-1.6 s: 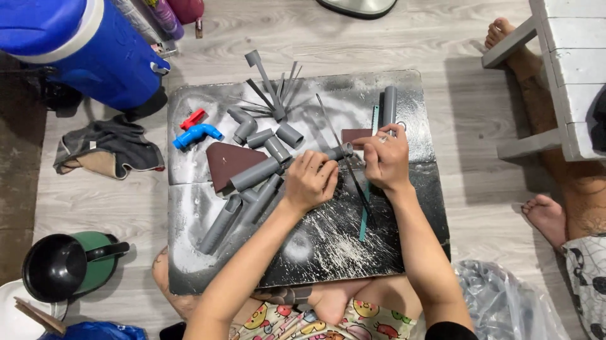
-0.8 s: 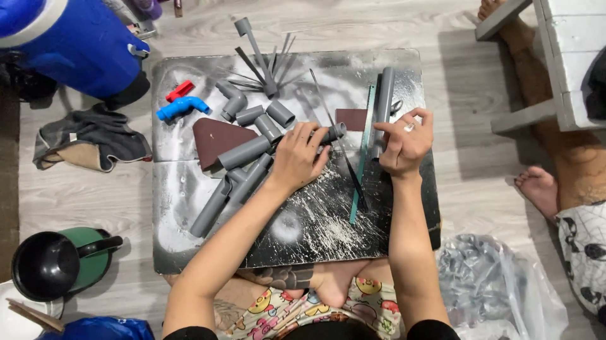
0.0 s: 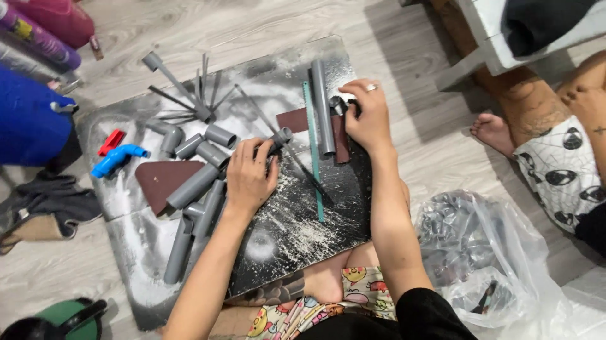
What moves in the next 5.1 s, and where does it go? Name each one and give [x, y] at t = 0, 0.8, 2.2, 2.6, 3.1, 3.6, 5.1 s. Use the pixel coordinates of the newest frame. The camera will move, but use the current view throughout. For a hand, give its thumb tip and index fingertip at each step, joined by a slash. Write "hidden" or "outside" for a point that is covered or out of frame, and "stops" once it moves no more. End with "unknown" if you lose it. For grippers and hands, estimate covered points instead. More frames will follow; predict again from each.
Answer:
small gray PVC ring: [336, 104] [336, 104] [350, 110] [342, 108] [348, 103] hidden hidden
right hand: [352, 106]/[339, 91] [348, 117]/[339, 92] [351, 112]/[348, 112] [347, 111]/[351, 105] [347, 105]/[347, 102] [349, 115]/[344, 110] [316, 112]/[307, 93]

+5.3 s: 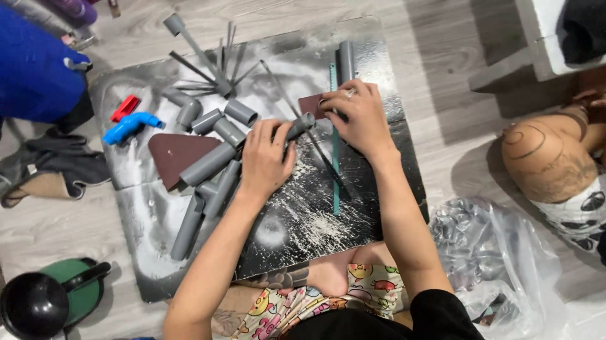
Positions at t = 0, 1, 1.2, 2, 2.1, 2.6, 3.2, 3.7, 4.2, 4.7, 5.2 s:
short gray PVC pipe: [297, 127] [296, 133] [300, 131] [300, 138] [299, 138] [293, 139] stops
saw blade with black handle: [307, 130] [307, 130] [314, 137] [308, 152] [307, 152] [300, 137] [299, 131] stops
left hand: [292, 139]/[291, 121] [279, 132]/[291, 120] [298, 140]/[296, 124] [301, 141]/[294, 129] [301, 142]/[294, 130] [296, 144]/[287, 133] [295, 145]/[287, 133] [294, 147]/[289, 135] [293, 146]/[292, 135] [282, 137]/[280, 117] [283, 138]/[284, 121]
right hand: [328, 113]/[325, 104] [349, 190]/[353, 177] [347, 197]/[345, 184] [334, 192]/[323, 167] [334, 187]/[322, 160] [328, 182]/[310, 161] [307, 157]/[314, 149] [304, 143]/[307, 143] [305, 144]/[304, 136] [307, 139]/[307, 135] [311, 141]/[311, 135]

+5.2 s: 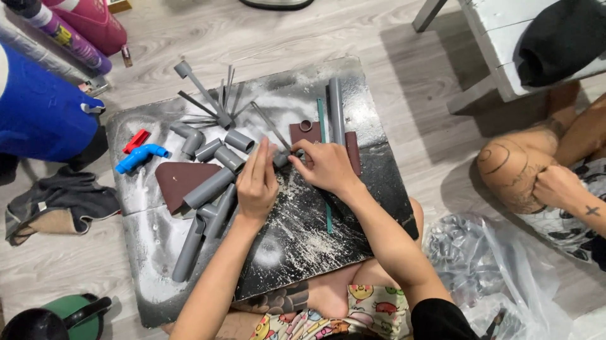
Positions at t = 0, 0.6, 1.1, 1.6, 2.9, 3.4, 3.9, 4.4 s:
saw blade with black handle: [289, 150] [291, 153] [289, 151] [288, 152] [292, 151] [298, 159] [293, 161] [298, 165]
left hand: [270, 156]/[269, 140] [266, 156]/[263, 137] [277, 166]/[276, 154] [289, 179]/[285, 171] [282, 165]/[284, 164] [286, 163]/[284, 153] [288, 165]/[281, 153] [286, 163]/[278, 154]
right hand: [295, 157]/[295, 152] [294, 160]/[295, 153] [294, 158]/[294, 153] [294, 160]/[293, 153] [296, 158]/[298, 150] [296, 159]/[297, 153] [308, 188]/[316, 179] [336, 212]/[333, 191]

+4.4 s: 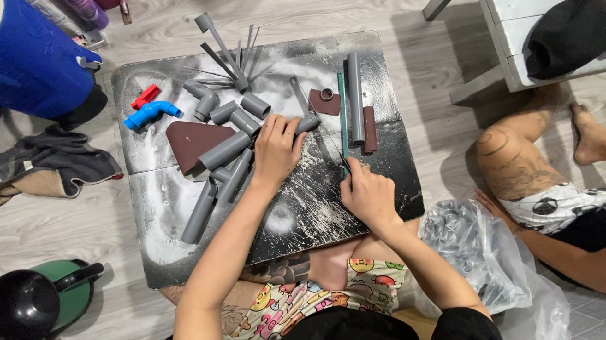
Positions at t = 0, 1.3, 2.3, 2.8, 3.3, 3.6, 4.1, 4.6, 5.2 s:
short gray PVC pipe: [304, 126] [308, 130] [309, 124] [304, 122] [310, 118] [311, 117] [319, 115] stops
saw blade with black handle: [318, 129] [312, 136] [308, 118] [311, 105] [300, 46] [298, 47] [304, 36] [305, 48] [304, 50]
left hand: [304, 128]/[297, 119] [307, 134]/[299, 126] [310, 128]/[303, 123] [308, 126]/[300, 118] [310, 124]/[302, 112] [309, 123]/[303, 112] [305, 118]/[311, 116] [306, 112]/[308, 114] [294, 114]/[300, 110]
right hand: [352, 178]/[350, 158] [343, 173]/[329, 148] [343, 152]/[328, 131] [345, 149]/[331, 131] [324, 96]/[317, 82] [327, 101]/[318, 87] [332, 99]/[326, 85] [332, 102]/[327, 88] [332, 104]/[328, 89]

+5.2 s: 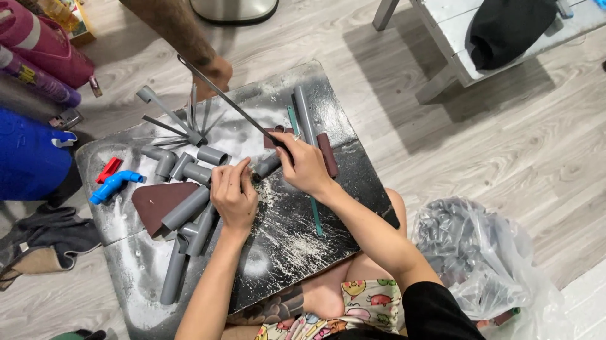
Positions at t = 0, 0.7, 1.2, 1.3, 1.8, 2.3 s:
saw blade with black handle: [237, 107] [232, 111] [246, 103] [251, 96] [252, 102] [238, 106]
left hand: [244, 166]/[249, 161] [258, 170]/[253, 161] [252, 169]/[256, 166] [253, 171]/[258, 168] [258, 172]/[265, 168] [265, 181]/[270, 168]

